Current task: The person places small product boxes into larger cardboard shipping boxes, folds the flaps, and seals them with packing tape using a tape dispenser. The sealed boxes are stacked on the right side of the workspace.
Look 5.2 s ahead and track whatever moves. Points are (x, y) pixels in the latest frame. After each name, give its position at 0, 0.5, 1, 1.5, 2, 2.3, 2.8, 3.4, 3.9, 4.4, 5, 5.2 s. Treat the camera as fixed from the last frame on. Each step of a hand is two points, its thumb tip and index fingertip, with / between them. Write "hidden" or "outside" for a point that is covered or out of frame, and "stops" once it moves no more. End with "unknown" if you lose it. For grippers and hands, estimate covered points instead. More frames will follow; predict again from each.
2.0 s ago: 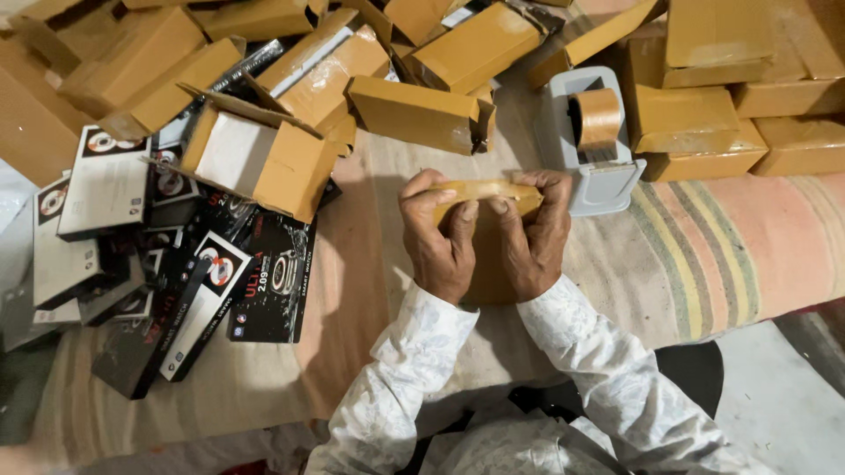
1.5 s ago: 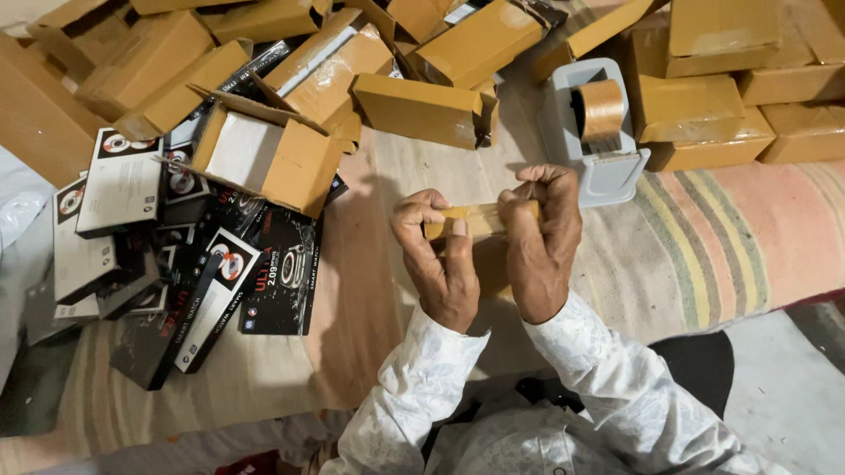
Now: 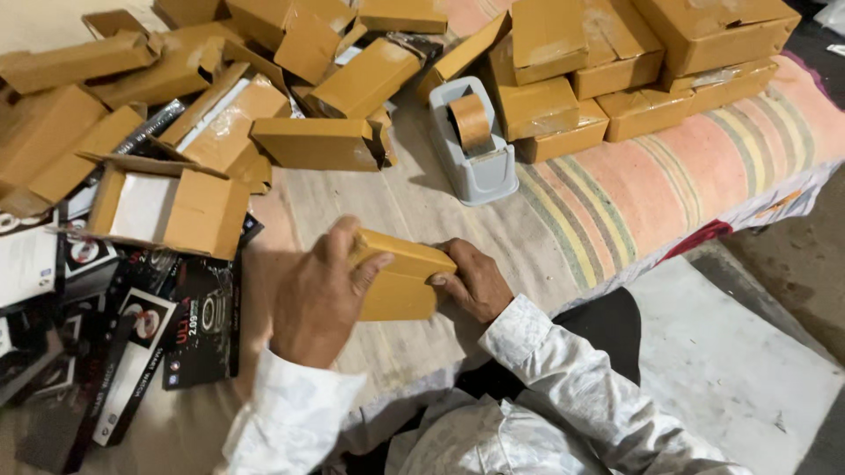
taped brown cardboard box: (399, 274) (613, 7) (550, 27) (564, 63) stops
brown cardboard box with end flap: (319, 144) (319, 144) (319, 144) (295, 152) (353, 263) (347, 275) (347, 275) (369, 278) (333, 242) (379, 274) stops
black Ultra smartwatch box: (203, 323) (203, 323) (203, 323) (203, 323) (203, 323) (192, 320) (283, 308) (479, 269) (460, 240) (469, 232) (469, 232) (454, 246)
left hand: (390, 257)/(352, 215) (389, 277)/(371, 262) (388, 276)/(372, 262) (353, 181)/(329, 136) (398, 213)/(389, 202) (276, 300)/(238, 294) (300, 367)/(276, 326) (399, 238)/(373, 223) (292, 199)/(285, 190) (339, 267)/(345, 249) (322, 257)/(338, 230) (318, 260)/(331, 233)
right hand: (436, 276)/(437, 256) (697, 15)/(698, 20) (606, 59)/(637, 51) (444, 237)/(446, 229) (460, 226)/(468, 209) (454, 230)/(458, 226) (474, 230)/(457, 234) (514, 234)/(523, 224) (482, 229)/(515, 199) (398, 239)/(403, 244) (424, 273)/(410, 226) (457, 248)/(471, 216)

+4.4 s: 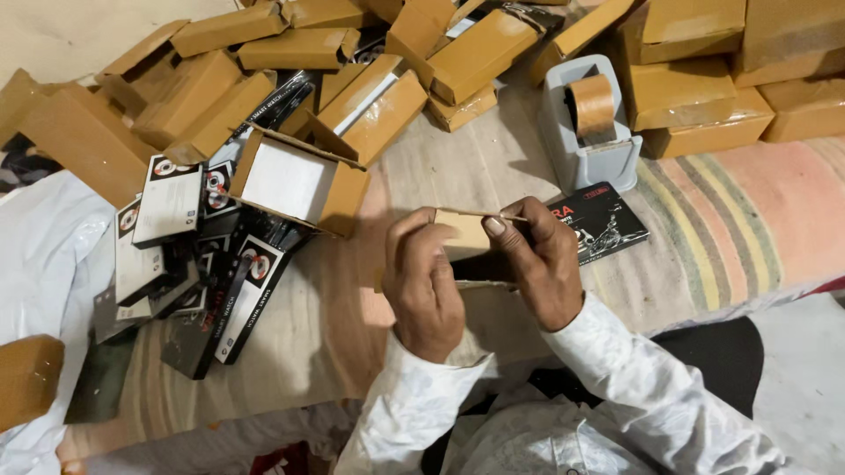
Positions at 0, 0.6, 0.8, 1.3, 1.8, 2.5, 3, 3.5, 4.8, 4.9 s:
brown cardboard box with end flap: (469, 257) (464, 258) (464, 258) (467, 257) (462, 256) (466, 262) (473, 251) (480, 246) (487, 243) (495, 249)
black Ultra smartwatch box: (581, 230) (581, 230) (555, 239) (525, 270) (596, 243) (599, 236) (471, 244) (469, 221) hidden hidden
left hand: (433, 248)/(441, 229) (416, 233)/(436, 207) (412, 235)/(428, 209) (423, 228)/(436, 202) (413, 224)/(429, 201) (425, 219)/(459, 206) (410, 205)/(429, 178) (430, 219)/(411, 200) (448, 228)/(455, 207) (474, 245)/(458, 208)
right hand: (495, 225)/(499, 230) (519, 265)/(511, 211) (557, 241)/(579, 207) (552, 265)/(585, 220) (660, 206)/(661, 200) (677, 217)/(711, 168) (488, 277)/(537, 211) (504, 235)/(507, 199) (534, 229)/(514, 212) (541, 250)/(514, 216)

